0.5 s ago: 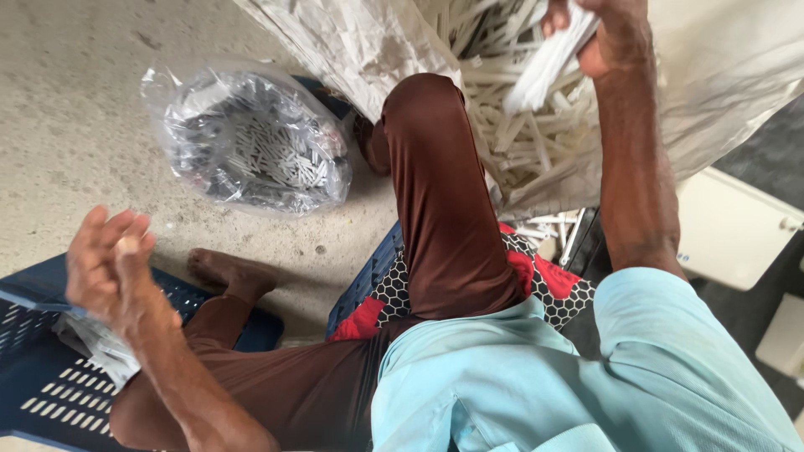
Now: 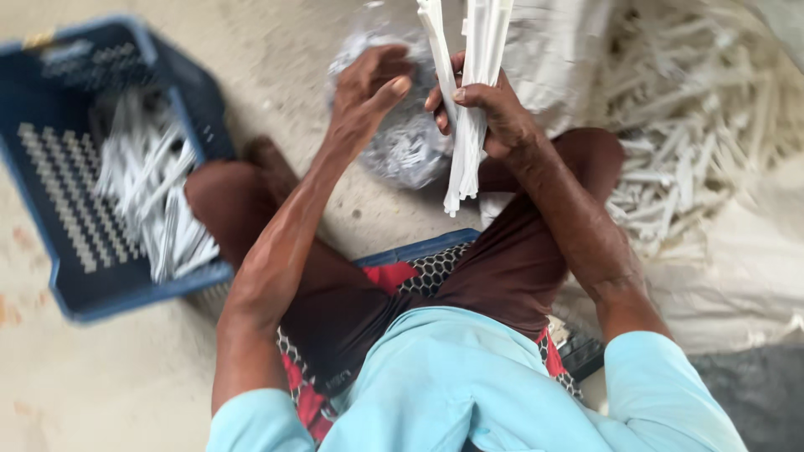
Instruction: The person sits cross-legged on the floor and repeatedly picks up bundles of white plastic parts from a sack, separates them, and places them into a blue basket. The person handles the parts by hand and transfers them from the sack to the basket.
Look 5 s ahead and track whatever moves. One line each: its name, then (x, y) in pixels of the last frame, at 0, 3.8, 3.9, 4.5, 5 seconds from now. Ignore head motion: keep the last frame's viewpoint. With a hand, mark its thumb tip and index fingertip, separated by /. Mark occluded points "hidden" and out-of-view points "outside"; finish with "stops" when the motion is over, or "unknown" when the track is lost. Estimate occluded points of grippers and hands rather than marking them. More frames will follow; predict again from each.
bundle of long white plastic parts: (472, 88) (331, 161) (332, 163) (342, 144) (348, 132)
handful of small white plastic pins: hidden (424, 136) (432, 131) (449, 108) (455, 97)
left hand: (405, 83)/(403, 53) (336, 115)/(338, 117) (344, 115)/(344, 116) (361, 113)/(355, 108) (369, 121)/(338, 91)
right hand: (456, 92)/(443, 65) (408, 115)/(409, 124) (417, 111)/(417, 121) (438, 87)/(438, 89) (434, 72)/(439, 76)

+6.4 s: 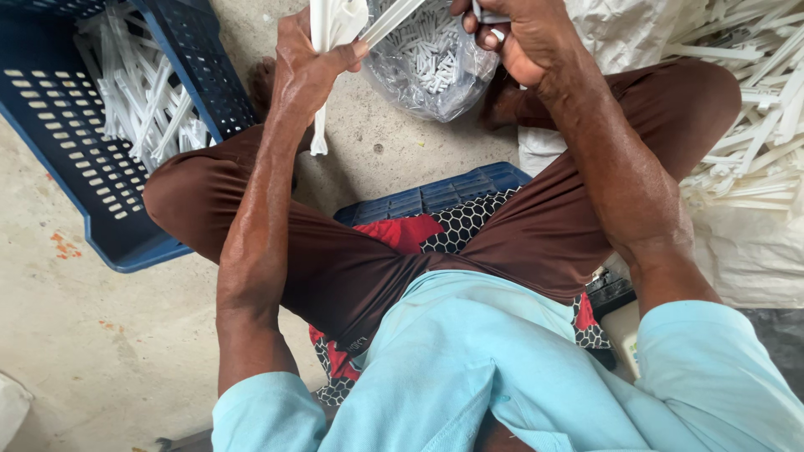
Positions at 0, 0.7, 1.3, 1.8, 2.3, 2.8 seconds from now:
bundle of long white plastic parts: (337, 45) (335, 31) (350, 30) (358, 38) (362, 44) (361, 44)
left hand: (362, 47)/(357, 30) (363, 34)/(349, 4) (378, 49)/(365, 15) (383, 54)/(368, 12) (383, 59)/(376, 29) (382, 59)/(374, 27)
right hand: outside outside outside outside/(511, 1) outside/(495, 1) unknown

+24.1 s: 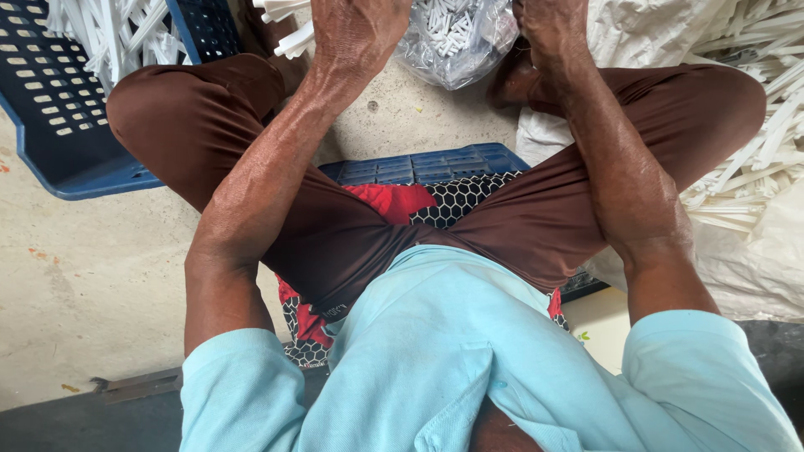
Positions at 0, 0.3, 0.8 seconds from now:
handful of small white plastic pins: hidden (527, 33) (496, 1)

